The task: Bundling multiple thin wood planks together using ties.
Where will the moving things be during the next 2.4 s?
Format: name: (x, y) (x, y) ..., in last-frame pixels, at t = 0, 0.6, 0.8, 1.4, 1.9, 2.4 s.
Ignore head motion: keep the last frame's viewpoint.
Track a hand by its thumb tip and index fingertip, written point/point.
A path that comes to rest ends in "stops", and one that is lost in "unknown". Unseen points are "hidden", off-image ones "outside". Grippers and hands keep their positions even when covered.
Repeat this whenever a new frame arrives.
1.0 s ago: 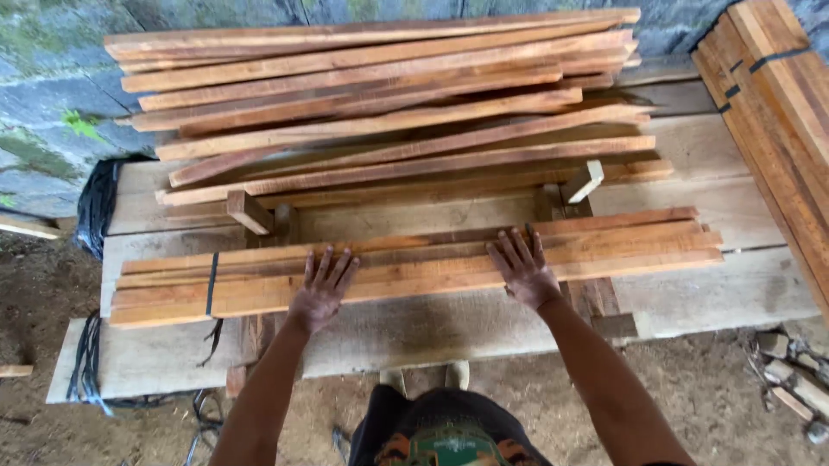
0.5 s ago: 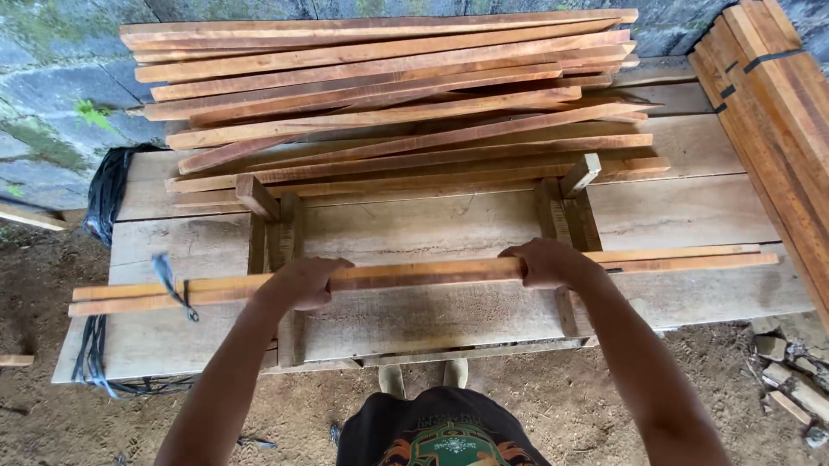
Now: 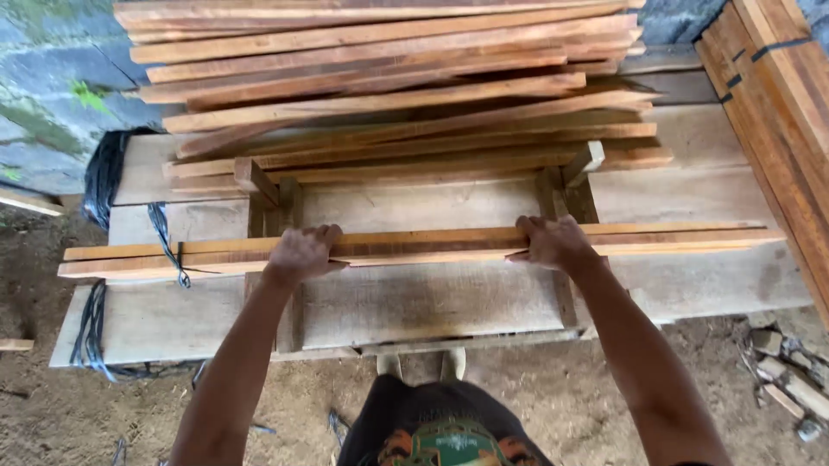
left hand: (340, 269)/(329, 240) (348, 256)/(339, 226) (345, 251)/(337, 222) (348, 252)/(338, 214) (348, 242)/(337, 217) (344, 253)/(338, 224)
right hand: (512, 262)/(525, 232) (504, 241)/(512, 211) (504, 242)/(516, 214) (497, 240)/(509, 205) (487, 234)/(503, 205) (493, 242)/(502, 214)

